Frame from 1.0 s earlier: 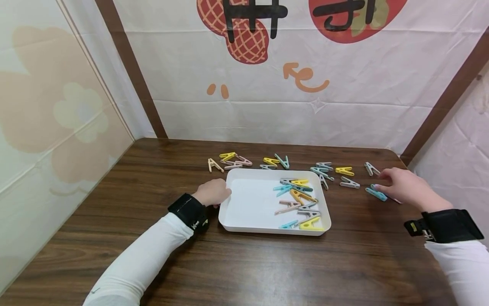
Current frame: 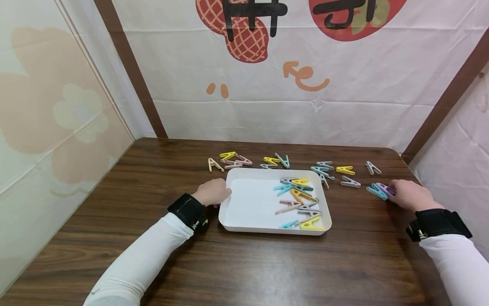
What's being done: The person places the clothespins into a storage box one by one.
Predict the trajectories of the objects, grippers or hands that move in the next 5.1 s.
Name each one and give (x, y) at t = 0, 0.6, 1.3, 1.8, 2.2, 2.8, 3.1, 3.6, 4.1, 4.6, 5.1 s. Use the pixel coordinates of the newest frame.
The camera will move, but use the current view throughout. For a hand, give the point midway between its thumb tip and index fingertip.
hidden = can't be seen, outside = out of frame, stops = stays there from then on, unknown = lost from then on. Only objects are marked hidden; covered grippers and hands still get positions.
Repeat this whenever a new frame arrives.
large purple clothespin: (387, 190) (366, 172) (303, 202) (292, 213) stops
right hand: (379, 194) (358, 177) (298, 203) (285, 215) (281, 214) (282, 214) (284, 215) (285, 212) (313, 192) (350, 178) (363, 184)

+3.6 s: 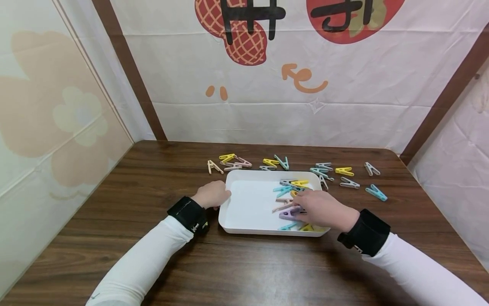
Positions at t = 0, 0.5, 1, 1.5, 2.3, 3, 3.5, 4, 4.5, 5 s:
turquoise clothespin: (377, 193) (377, 193) (377, 193) (377, 193) (370, 187) (355, 173) (305, 177) (283, 189) (279, 193) (275, 193)
right hand: (285, 213) (313, 193) (349, 179) (362, 185) (356, 190) (337, 175) (288, 181) (270, 192) (265, 197) (264, 196)

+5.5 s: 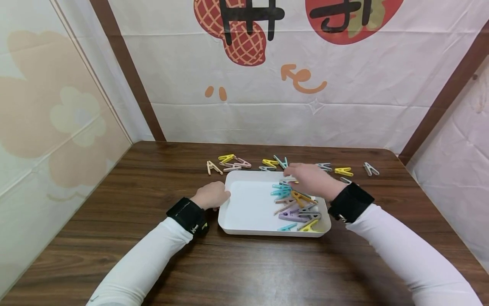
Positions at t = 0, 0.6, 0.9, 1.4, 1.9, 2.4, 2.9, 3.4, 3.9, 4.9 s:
gray clothespin: (370, 168) (370, 168) (370, 168) (370, 168) (369, 169) (366, 167) (362, 161) (338, 147) (296, 173) (269, 221)
right hand: (277, 181) (334, 154) (355, 164) (367, 176) (364, 178) (360, 175) (357, 169) (333, 153) (294, 178) (266, 222)

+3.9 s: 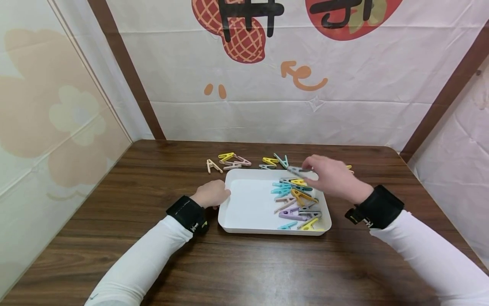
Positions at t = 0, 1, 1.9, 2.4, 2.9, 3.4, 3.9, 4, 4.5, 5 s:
gray clothespin: (296, 172) (269, 220) stops
gray clothespin: (349, 181) (349, 181) hidden hidden (343, 178) (342, 178) (336, 172) (333, 170) (312, 170) (282, 208)
right hand: (294, 176) (266, 220) (300, 178) (332, 178) (332, 182) (330, 182) (324, 174) (321, 173) (298, 176) (269, 212)

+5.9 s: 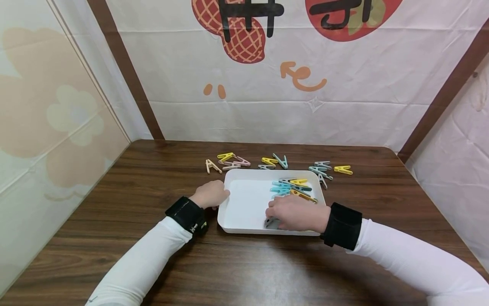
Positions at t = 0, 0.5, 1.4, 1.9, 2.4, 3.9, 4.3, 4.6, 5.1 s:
yellow clothespin: (343, 170) (343, 170) (343, 170) (343, 170) (341, 170) (339, 168) (329, 158) (309, 158) (269, 177)
right hand: (264, 224) (266, 221) (284, 186) (325, 163) (333, 168) (333, 170) (321, 162) (301, 162) (263, 179)

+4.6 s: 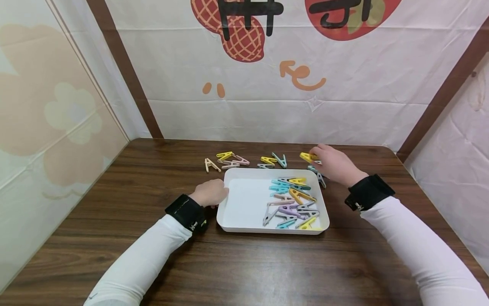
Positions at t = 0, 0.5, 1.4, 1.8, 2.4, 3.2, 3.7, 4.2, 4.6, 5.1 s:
yellow clothespin: (308, 157) (268, 176) (265, 187) stops
small pale blue clothespin: (321, 163) (321, 163) (321, 163) (321, 163) (321, 163) (322, 165) (324, 165) (317, 151) (294, 150) (263, 163)
right hand: (300, 161) (262, 178) (259, 186) (277, 159) (317, 157) (318, 168) (321, 168) (313, 155) (290, 153) (260, 167)

